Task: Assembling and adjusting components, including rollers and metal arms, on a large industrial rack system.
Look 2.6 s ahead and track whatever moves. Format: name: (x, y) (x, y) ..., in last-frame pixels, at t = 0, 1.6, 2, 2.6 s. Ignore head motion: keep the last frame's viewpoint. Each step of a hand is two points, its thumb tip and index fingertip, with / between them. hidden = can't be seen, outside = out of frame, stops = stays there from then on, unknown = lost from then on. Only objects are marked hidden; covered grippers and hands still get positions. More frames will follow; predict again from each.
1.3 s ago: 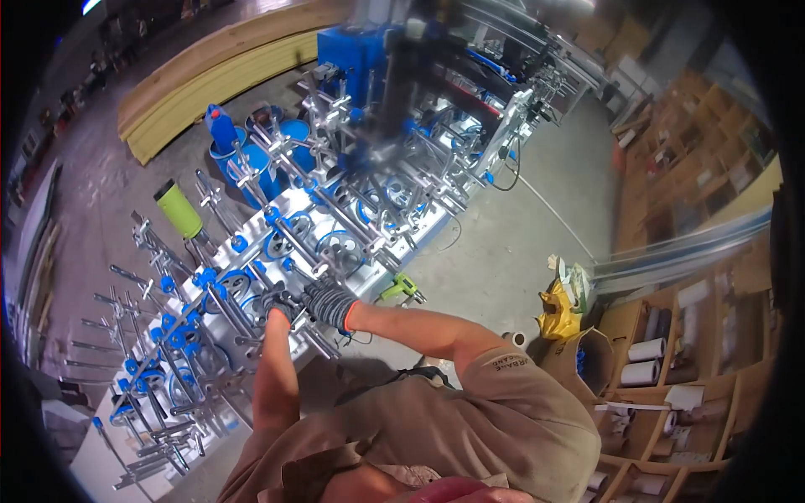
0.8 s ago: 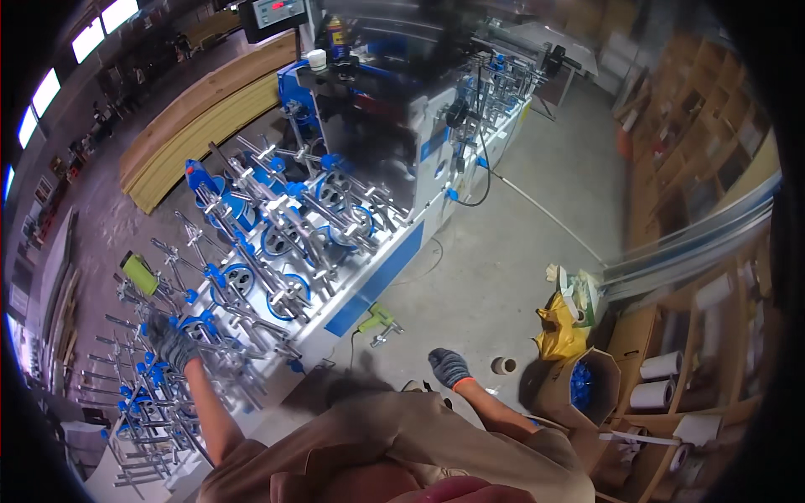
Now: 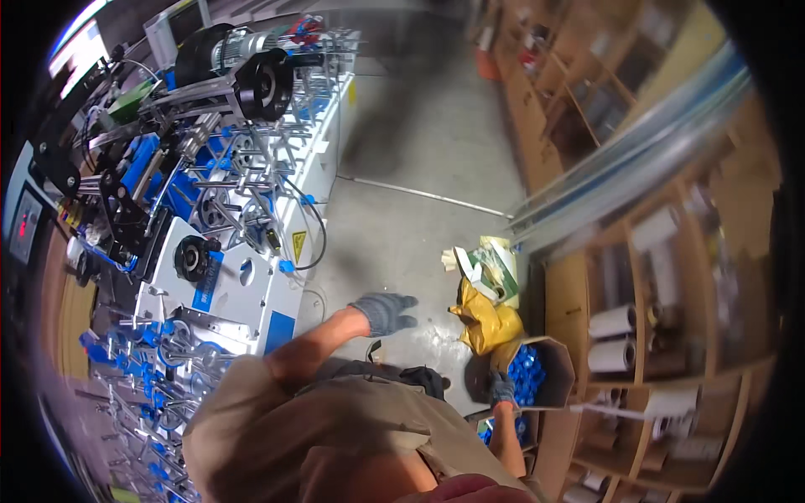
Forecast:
cardboard box of tools: hidden (752, 211) (751, 225) (661, 199)
left hand: (414, 323)/(413, 301) (571, 240)/(563, 237) (680, 229)/(684, 231) (620, 125)/(638, 157)

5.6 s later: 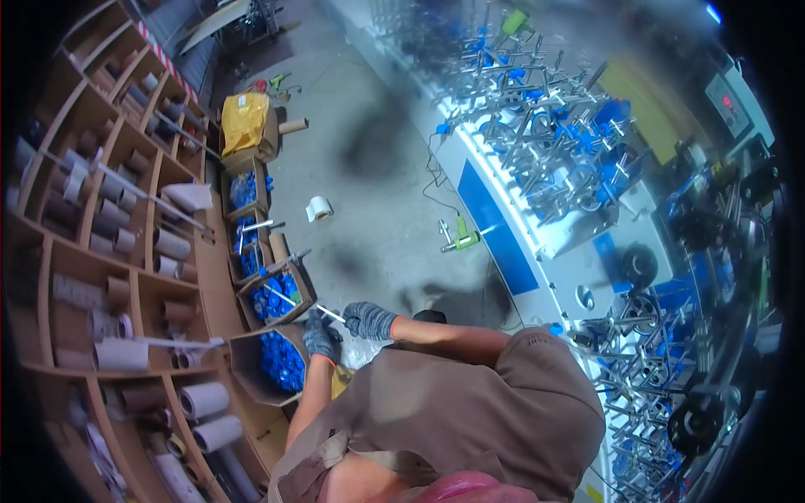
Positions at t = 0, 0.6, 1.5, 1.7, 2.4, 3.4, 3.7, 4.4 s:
metal hex key: (330, 312) (395, 150) hidden hidden hidden hidden hidden hidden
left hand: (313, 312)/(326, 310) (377, 122)/(383, 129) (477, 59)/(477, 58) (486, 69)/(484, 68) (486, 74)/(485, 78) (484, 71)/(482, 74) (467, 85)/(466, 86) (489, 68)/(491, 68)
right hand: (348, 321)/(350, 322) (410, 164)/(411, 165) (498, 58)/(496, 65) (498, 78)/(493, 83) (492, 89)/(489, 91) (492, 86)/(483, 85) (492, 81)/(487, 89) (495, 78)/(487, 75)

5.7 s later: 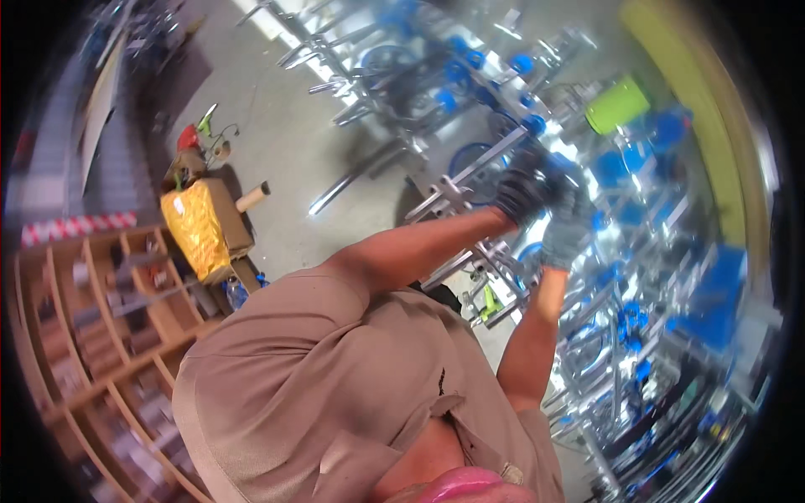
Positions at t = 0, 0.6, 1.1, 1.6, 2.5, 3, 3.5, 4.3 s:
metal hex key: hidden (335, 186) (279, 220) (274, 247) (270, 278) (285, 245) (303, 211) (335, 221)
wide blue roller: (560, 167) (298, 210) (241, 220) (221, 295) hidden hidden hidden hidden
left hand: (545, 171)/(536, 156) (326, 154)/(340, 137) (260, 192)/(262, 187) (239, 283)/(233, 280) (305, 355)/(313, 359) (284, 324)/(286, 325) (255, 282)/(252, 286) (246, 286)/(246, 284)
right hand: (564, 184)/(571, 171) (391, 205)/(378, 199) (281, 210)/(283, 204) (257, 272)/(260, 279) (273, 282)/(277, 283) (275, 280)/(279, 283) (305, 218)/(311, 218) (335, 230)/(343, 231)

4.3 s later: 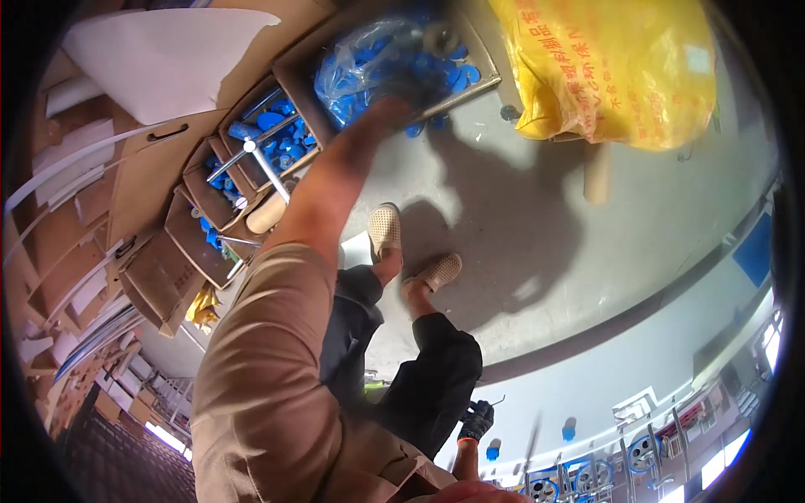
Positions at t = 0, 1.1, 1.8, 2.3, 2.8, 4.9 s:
metal hex key: (497, 401) (513, 381) (455, 494) outside hidden hidden
blue roller wheel assembly: hidden (449, 335) outside outside outside outside
left hand: (427, 92)/(429, 82) (434, 330)/(436, 330) outside outside outside outside
right hand: (487, 402)/(481, 401) (491, 368)/(483, 358) outside outside outside outside

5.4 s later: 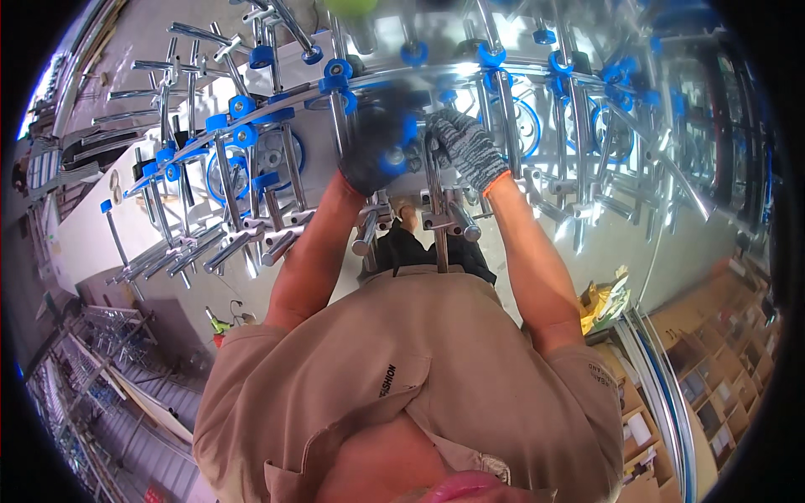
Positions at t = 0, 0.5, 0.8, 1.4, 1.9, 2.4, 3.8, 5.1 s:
metal hex key: (434, 116) (469, 116) (454, 108) (452, 105) (451, 103) (441, 102) hidden hidden
blue roller wheel assembly: (399, 143) (396, 141) (397, 141) (400, 142) (399, 138) (397, 140) (418, 136) (425, 120)
left hand: (411, 125)/(417, 113) (394, 115)/(404, 102) (393, 112)/(407, 101) (403, 111)/(412, 119) (397, 109)/(409, 117) (401, 111)/(409, 119) (412, 102)/(425, 110) (436, 106)/(445, 111)
right hand: (434, 124)/(426, 121) (451, 124)/(446, 122) (444, 122)/(440, 116) (444, 117)/(444, 112) (452, 121)/(454, 114) (448, 121)/(446, 110) (453, 118)/(454, 117) (457, 111)/(455, 108)

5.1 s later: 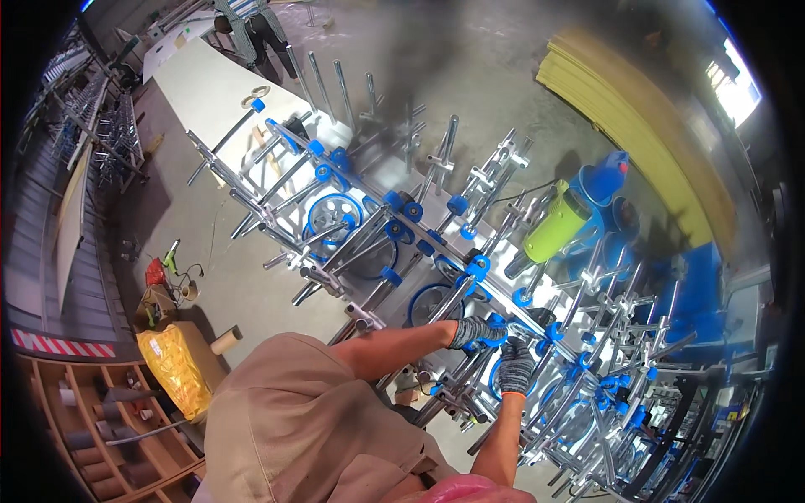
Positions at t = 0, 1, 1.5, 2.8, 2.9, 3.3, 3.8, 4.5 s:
left hand: (503, 334)/(502, 340) (500, 335)/(502, 343) (505, 335)/(511, 338) (498, 339)/(498, 341) (499, 337)/(496, 341) (496, 333)/(486, 336) (510, 314)/(513, 308) (502, 299)/(493, 293)
right hand: (508, 346)/(508, 343) (521, 366)/(534, 351) (504, 351)/(505, 348) (502, 345)/(507, 344) (504, 343)/(508, 341) (506, 343)/(507, 339) (520, 319)/(523, 317) (512, 294)/(521, 292)

